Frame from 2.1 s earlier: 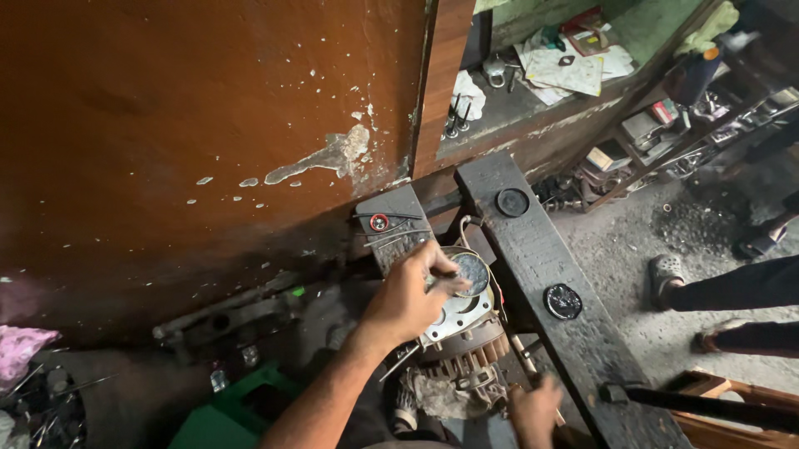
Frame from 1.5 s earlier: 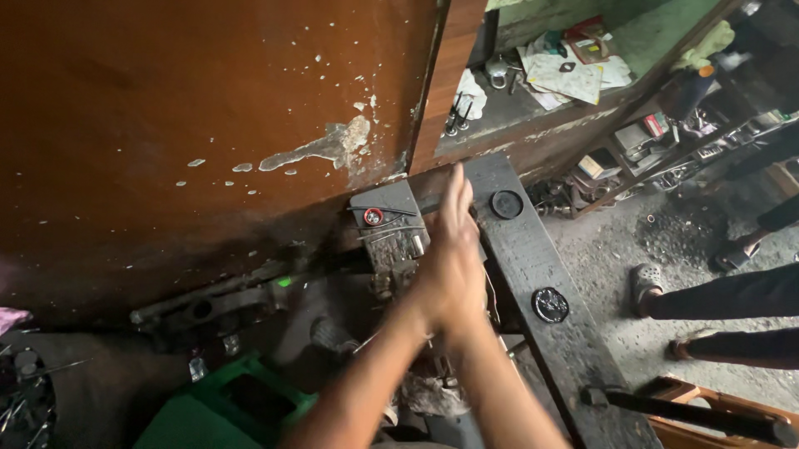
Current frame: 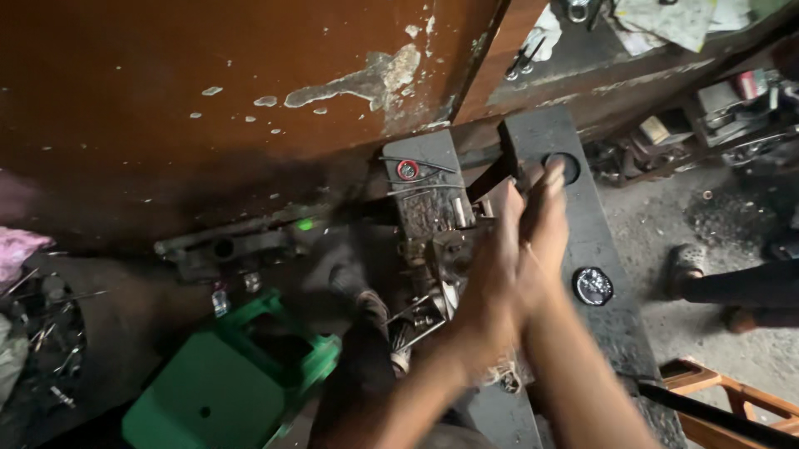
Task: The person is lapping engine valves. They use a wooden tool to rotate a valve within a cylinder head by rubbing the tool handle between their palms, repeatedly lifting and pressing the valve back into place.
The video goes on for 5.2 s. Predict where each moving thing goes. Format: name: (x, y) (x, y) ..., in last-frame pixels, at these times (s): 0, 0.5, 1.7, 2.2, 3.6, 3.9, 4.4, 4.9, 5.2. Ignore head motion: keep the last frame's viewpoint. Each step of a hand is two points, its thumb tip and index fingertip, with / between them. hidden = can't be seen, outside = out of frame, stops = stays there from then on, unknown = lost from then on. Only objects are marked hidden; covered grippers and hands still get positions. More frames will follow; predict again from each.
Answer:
wooden valve lapping stick: hidden (486, 262) hidden (474, 266) hidden (508, 267) (499, 261) (476, 267) (483, 267)
left hand: (534, 251)/(507, 178) (562, 315)/(505, 217) (496, 208)/(486, 151) (336, 265)/(338, 240) (539, 224)/(506, 158) (605, 352)/(543, 248) (550, 266)/(528, 199) (541, 247)/(497, 175) (565, 306)/(521, 232)
right hand: (554, 200)/(521, 188) (571, 156)/(554, 136) (524, 241)/(494, 220) (526, 221)/(506, 239) (544, 235)/(518, 202) (583, 164)/(568, 132) (514, 184)/(538, 149) (565, 216)/(546, 187) (585, 191)/(557, 154)

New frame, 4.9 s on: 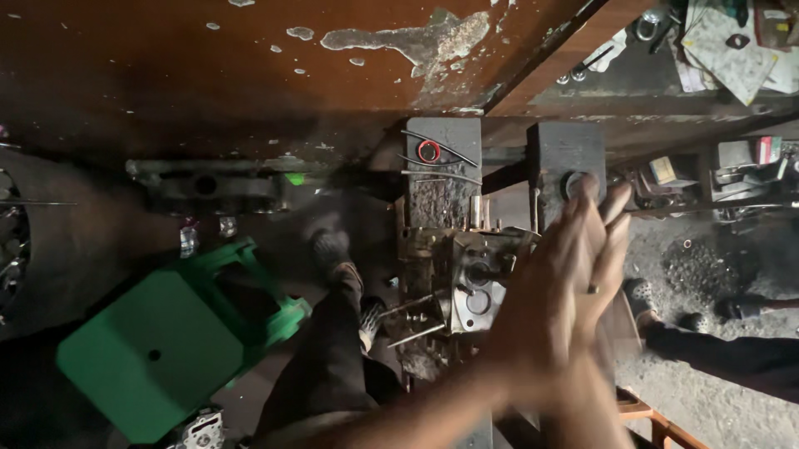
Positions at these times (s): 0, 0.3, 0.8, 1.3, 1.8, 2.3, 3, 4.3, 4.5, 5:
wooden valve lapping stick: (507, 278) (512, 279) (515, 272) (502, 275) (501, 268) (503, 265) (526, 275) (517, 279) (508, 278) (511, 271)
metal engine valve: (478, 272) (485, 273) (475, 264) (468, 264) (466, 261) (473, 261) hidden hidden hidden hidden
left hand: (623, 286)/(578, 190) (617, 352)/(582, 258) (422, 300)/(400, 252) (417, 257)/(394, 218) (418, 248)/(393, 215) (625, 300)/(601, 211) (598, 157)/(571, 98) (472, 278)/(463, 237) (532, 284)/(540, 248) (524, 281)/(533, 271)
right hand: (609, 249)/(592, 212) (636, 227)/(617, 181) (564, 295)/(563, 274) (525, 280)/(561, 251) (632, 232)/(567, 272) (641, 188)/(582, 167) (560, 271)/(529, 230) (495, 308)/(514, 281) (495, 307)/(515, 279) (460, 352)/(487, 283)

